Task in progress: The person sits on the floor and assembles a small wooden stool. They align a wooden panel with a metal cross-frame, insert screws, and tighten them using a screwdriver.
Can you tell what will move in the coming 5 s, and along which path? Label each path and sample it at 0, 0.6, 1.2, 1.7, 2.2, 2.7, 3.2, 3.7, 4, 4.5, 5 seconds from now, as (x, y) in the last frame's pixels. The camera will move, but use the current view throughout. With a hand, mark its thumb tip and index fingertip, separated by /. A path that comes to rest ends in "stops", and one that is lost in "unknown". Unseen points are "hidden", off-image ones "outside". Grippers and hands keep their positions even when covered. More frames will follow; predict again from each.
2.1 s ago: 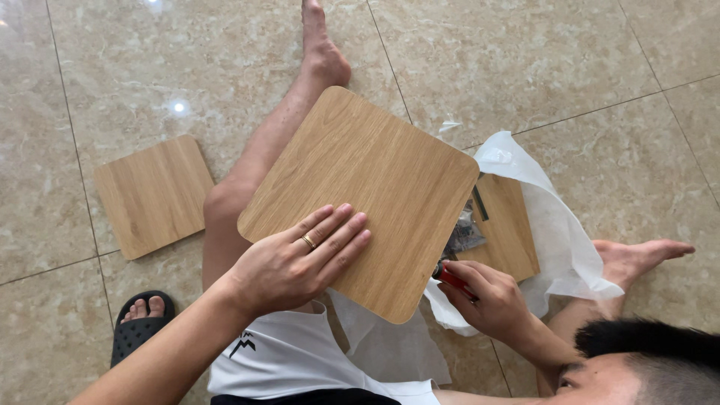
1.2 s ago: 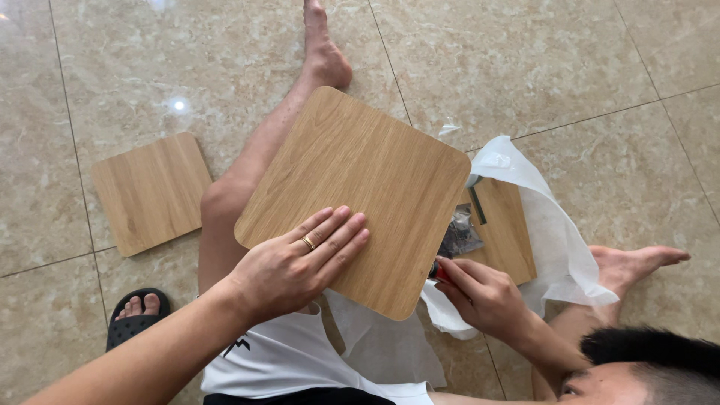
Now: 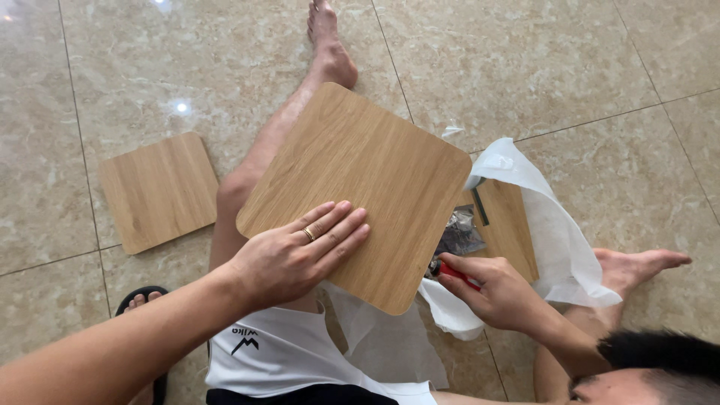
large square wooden panel with holes: (356, 197) (359, 196) (355, 192) (356, 207) (347, 207) (347, 205) (350, 208) (352, 211) stops
red-handled screwdriver: (447, 271) (444, 276) (441, 267) (442, 275) (431, 285) (434, 285) (428, 294) (429, 299) stops
left hand: (336, 260)/(363, 225) (337, 261)/(367, 226) (335, 254)/(363, 219) (330, 275)/(360, 235) (318, 273)/(350, 238) (319, 268)/(350, 238) (315, 270)/(352, 239) (319, 276)/(353, 244) (321, 274)/(356, 243) (324, 280)/(354, 241) (323, 270)/(356, 237)
right hand: (443, 281)/(438, 256) (439, 290)/(440, 256) (438, 280)/(445, 256) (437, 286)/(443, 263) (429, 297)/(433, 272) (431, 301)/(432, 274) (434, 305)/(411, 292) (439, 321)/(431, 285) (442, 315)/(420, 287) (437, 317)/(418, 307) (432, 318)/(427, 285)

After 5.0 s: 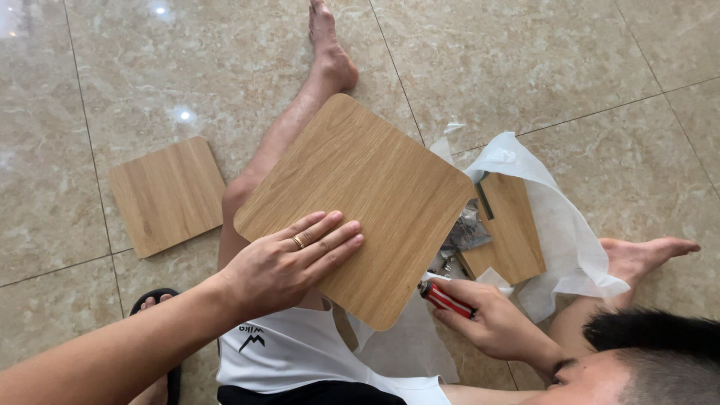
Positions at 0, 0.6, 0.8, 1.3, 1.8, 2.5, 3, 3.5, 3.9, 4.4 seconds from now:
left hand: (324, 270)/(356, 236) (324, 269)/(355, 233) (323, 272)/(356, 235) (331, 289)/(357, 241) (325, 277)/(356, 240) (319, 274)/(355, 238) (321, 280)/(354, 239) (326, 273)/(354, 238) stops
right hand: (436, 315)/(429, 283) (435, 313)/(431, 279) (436, 314)/(430, 278) (437, 312)/(429, 279) (443, 307)/(430, 275) (441, 290)/(416, 296) (429, 305)/(421, 313) (430, 311)/(424, 298) (431, 299)/(416, 306) (439, 323)/(431, 311)

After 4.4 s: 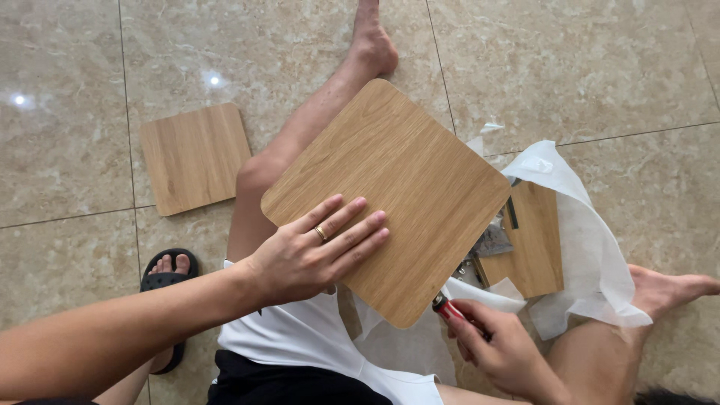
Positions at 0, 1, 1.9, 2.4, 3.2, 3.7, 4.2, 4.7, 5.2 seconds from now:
large square wooden panel with holes: (386, 201) (390, 203) (390, 206) (395, 205) (418, 128) (377, 84) (546, 204) (561, 184) (575, 198)
red-handled screwdriver: (449, 311) (452, 313) (447, 312) (447, 312) (444, 339) (422, 328) (650, 402) (575, 383) (559, 368)
left hand: (350, 259)/(385, 231) (357, 279)/(396, 264) (360, 286)/(394, 273) (359, 287)/(393, 276) (328, 199)/(351, 177) (332, 173)/(312, 110) (443, 232)/(466, 198) (485, 258)/(492, 250) (486, 263)/(481, 256)
right hand: (453, 325)/(447, 312) (453, 328)/(445, 305) (442, 323)/(455, 303) (442, 324)/(449, 305) (456, 356)/(457, 344) (434, 343)/(435, 334) outside/(628, 386) (602, 388)/(578, 385) outside/(571, 388)

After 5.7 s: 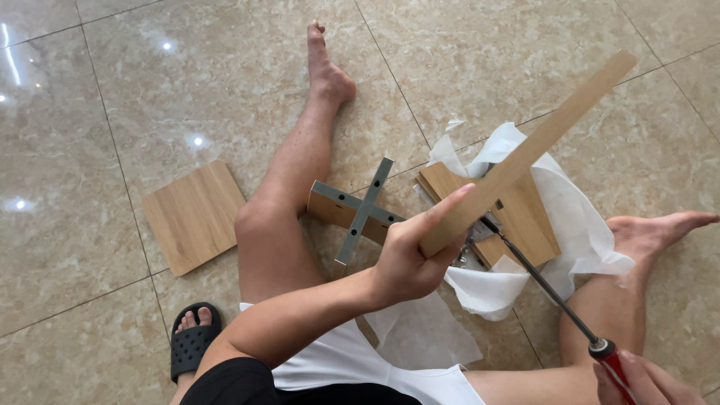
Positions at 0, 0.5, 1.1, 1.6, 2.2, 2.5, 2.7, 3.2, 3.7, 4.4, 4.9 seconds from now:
large square wooden panel with holes: (526, 155) (537, 173) (561, 203) (594, 206) (599, 205) (591, 202) (577, 203) (601, 224) (605, 213) (592, 221) (582, 233)
red-handled screwdriver: (589, 335) (578, 343) (567, 362) (574, 358) (587, 355) (565, 355) (552, 352) (555, 360) (557, 360) (553, 356) (538, 362)
left hand: (461, 236)/(465, 187) (450, 242)/(471, 201) (466, 258)/(492, 225) (491, 272)/(505, 233) (492, 278)/(499, 234) (484, 273)/(496, 231) (472, 271)/(486, 229) (479, 275)/(500, 237) (486, 270)/(510, 233) (474, 277)/(492, 234) (463, 266)/(498, 239)
right hand: (609, 361)/(619, 352) (581, 367)/(614, 355) (596, 387)/(589, 368) (592, 382)/(588, 364) (593, 378)/(621, 374) (596, 385)/(593, 373) (583, 383)/(572, 369) (584, 392)/(570, 363) (567, 377)/(568, 372) (547, 373)/(559, 364) (540, 380)/(555, 367)

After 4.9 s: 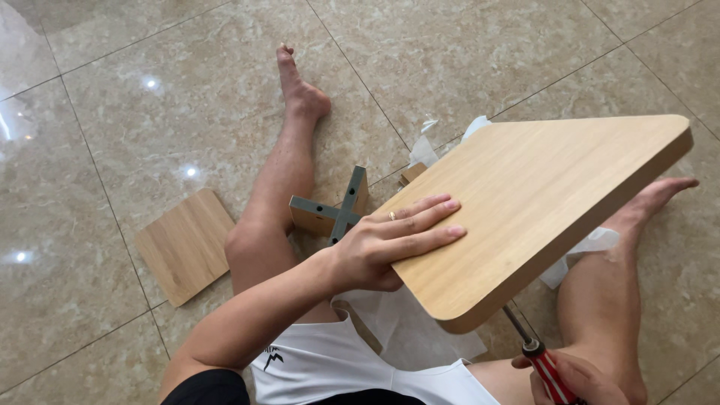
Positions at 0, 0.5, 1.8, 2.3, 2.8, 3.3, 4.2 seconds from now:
large square wooden panel with holes: (531, 211) (535, 186) (535, 212) (539, 208) (531, 183) (528, 200) (491, 161)
red-handled screwdriver: (531, 345) (544, 335) (538, 344) (544, 349) (545, 340) (558, 359) (549, 324)
left hand: (429, 260)/(453, 229) (436, 254)/(450, 214) (435, 258)/(455, 225) (439, 264)/(453, 231) (414, 245)/(438, 211) (416, 243)/(449, 214) (405, 235)/(431, 183)
right hand: (535, 364)/(547, 348) (562, 357)/(566, 342) (567, 372)/(543, 351) (568, 380)/(559, 359) (556, 359)/(572, 348) (607, 395)/(556, 360) (559, 344)/(587, 337)

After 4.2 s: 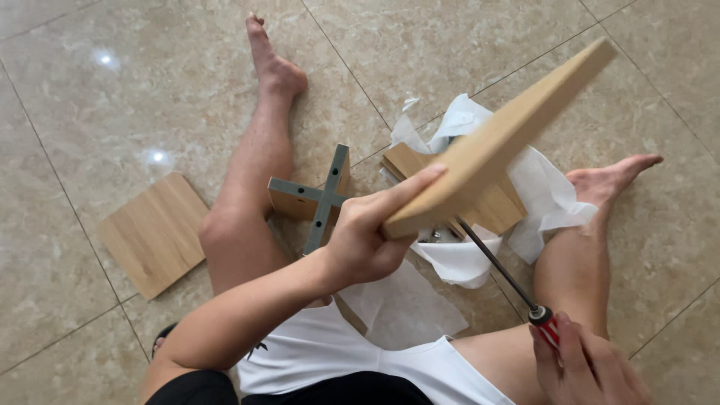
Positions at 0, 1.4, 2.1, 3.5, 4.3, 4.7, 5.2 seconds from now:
large square wooden panel with holes: (497, 144) (509, 151) (511, 156) (464, 130) (433, 198) (450, 220) (437, 208)
red-handled screwdriver: (532, 306) (495, 314) (505, 313) (511, 304) hidden hidden hidden
left hand: (405, 217)/(436, 165) (402, 223)/(427, 179) (405, 228)/(433, 193) (398, 206)/(398, 190) (371, 184)/(380, 179) (392, 201)/(397, 197) (374, 199)/(378, 189)
right hand: (540, 324)/(568, 317) (523, 340)/(497, 328) (517, 330)/(531, 321) (534, 338)/(522, 310) (444, 286)/(444, 275) (487, 273)/(493, 259) (534, 263)/(537, 252)

